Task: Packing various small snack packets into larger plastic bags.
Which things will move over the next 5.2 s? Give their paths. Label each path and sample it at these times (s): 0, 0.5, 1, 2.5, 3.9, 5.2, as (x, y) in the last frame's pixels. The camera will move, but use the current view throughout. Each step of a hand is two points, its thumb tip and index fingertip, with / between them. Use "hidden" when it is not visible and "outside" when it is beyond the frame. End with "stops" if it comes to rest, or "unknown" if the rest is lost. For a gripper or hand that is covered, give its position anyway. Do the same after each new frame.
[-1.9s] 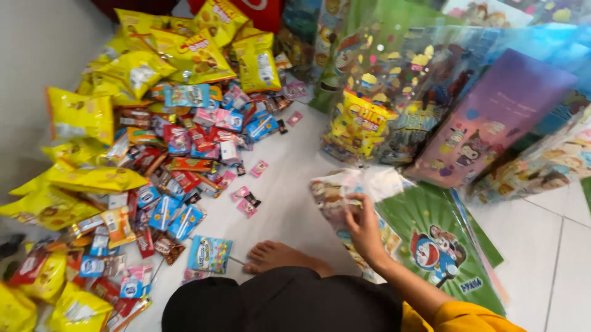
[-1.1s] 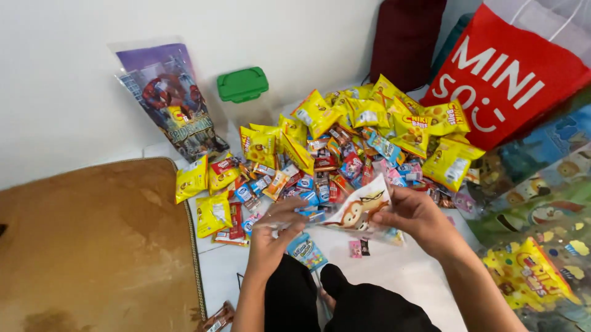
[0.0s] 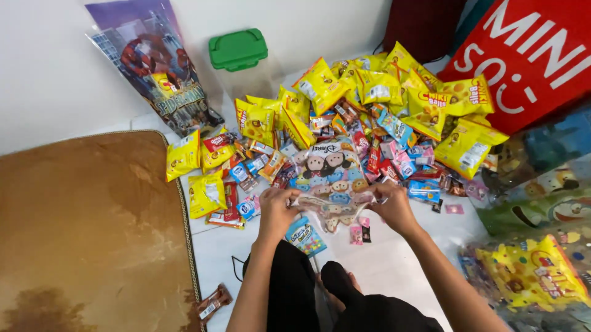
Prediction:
Disney Tsum Tsum plastic bag: (330, 183) (329, 186) (332, 185) (326, 195) (314, 180) (322, 178)
small blue milk carton: hidden (384, 185) (384, 185) (383, 197) (315, 216) (326, 213)
left hand: (307, 210)/(301, 195) (299, 210)/(310, 196) (307, 218)/(300, 215) (311, 235)/(316, 209) (304, 223)/(308, 191) (312, 221)/(314, 194)
right hand: (365, 206)/(365, 195) (368, 206)/(357, 202) (356, 221)/(367, 219) (382, 199)/(394, 201) (330, 228)/(317, 206) (392, 185)/(397, 182)

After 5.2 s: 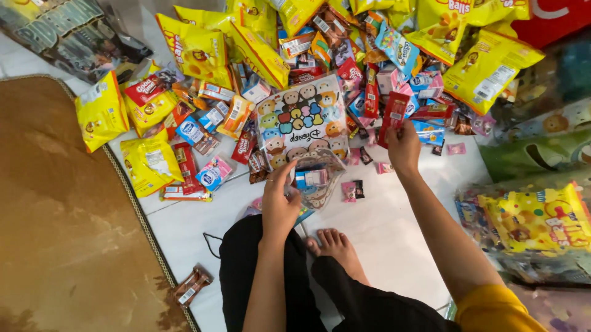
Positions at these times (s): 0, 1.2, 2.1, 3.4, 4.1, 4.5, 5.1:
red snack packet: (393, 118) (313, 172) hidden hidden hidden hidden hidden
thin orange-brown snack packet: hidden hidden (363, 115) (310, 172) (310, 172) (317, 173) (317, 173)
right hand: (389, 131)/(395, 126) (327, 156)/(317, 154) (350, 135)/(349, 130) (329, 173)/(327, 172) (324, 176)/(319, 169) (367, 166)/(374, 156) (371, 160)/(376, 161)

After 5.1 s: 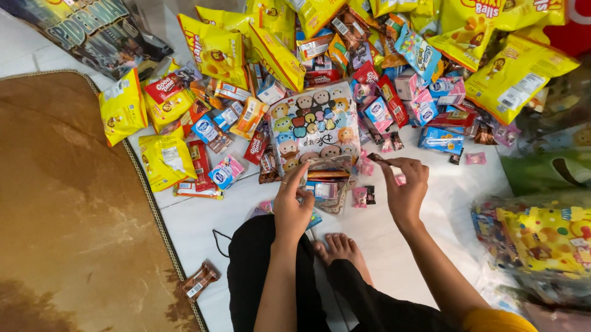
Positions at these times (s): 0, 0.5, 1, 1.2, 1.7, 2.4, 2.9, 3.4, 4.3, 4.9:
small pink candy: (400, 180) (400, 180) (401, 179) (401, 178) (376, 161) hidden hidden hidden hidden hidden
right hand: (382, 163)/(387, 164) (347, 187)/(341, 189) (397, 173)/(394, 154) (401, 186)/(401, 171) (387, 163)/(388, 157) (360, 185)/(356, 190) (397, 160)/(382, 157) (428, 145)/(432, 129) (408, 161)/(408, 148) (408, 159)/(408, 145)

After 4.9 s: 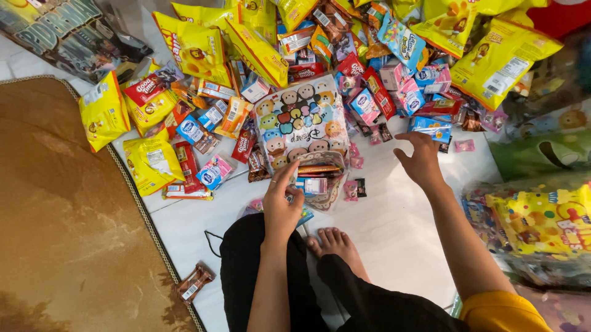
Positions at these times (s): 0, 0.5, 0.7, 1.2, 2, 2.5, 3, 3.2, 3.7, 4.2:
orange and green snack packet: hidden hidden hidden (373, 22) (389, 16) (310, 160) (316, 172) (314, 171) (318, 165) (318, 165)
light blue snack pouch: (402, 42) (402, 42) (402, 42) (402, 42) (409, 5) (393, 37) stops
right hand: (397, 151)/(396, 137) (386, 124)/(386, 108) (388, 101)/(387, 88) (361, 75)/(366, 59) (387, 26)/(389, 23) (332, 168)/(332, 163) (336, 167)/(330, 169) (328, 167)/(324, 166) (477, 89)/(508, 72) (489, 64)/(505, 72)

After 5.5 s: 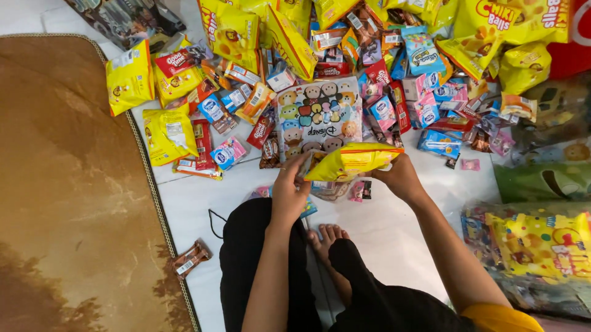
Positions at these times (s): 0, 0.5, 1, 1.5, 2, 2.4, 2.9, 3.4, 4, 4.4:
Disney Tsum Tsum plastic bag: (319, 124) (320, 127) (319, 125) (339, 137) (313, 120) (340, 56) outside outside outside outside
yellow Chiki Balls packet: (353, 161) (344, 171) (323, 163) (339, 146) hidden hidden hidden hidden hidden hidden
left hand: (306, 179)/(307, 152) (306, 178)/(309, 155) (294, 175)/(294, 152) (275, 156)/(256, 115) (287, 169)/(145, 19) outside outside outside outside (289, 100)/(269, 87)
right hand: (360, 176)/(363, 155) (344, 181)/(352, 152) (374, 164)/(384, 137) (432, 126)/(468, 73) unknown

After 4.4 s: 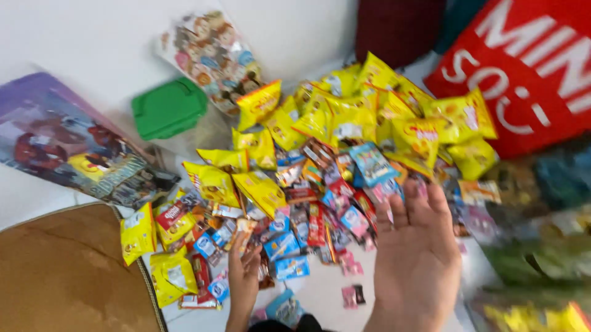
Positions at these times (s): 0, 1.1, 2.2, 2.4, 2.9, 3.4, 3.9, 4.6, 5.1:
green Doraemon plastic bag: hidden outside outside outside (295, 323) (327, 269) (320, 282) (331, 281) (334, 260)
left hand: (256, 254)/(243, 235) (303, 311)/(303, 289) outside outside outside/(237, 326) (325, 324)/(314, 312) outside outside/(324, 316) (260, 292)/(251, 279)
right hand: (431, 207)/(433, 192) outside outside outside outside (377, 318)/(382, 314) (365, 315)/(370, 295) (359, 326)/(367, 322) (371, 320)/(363, 284)

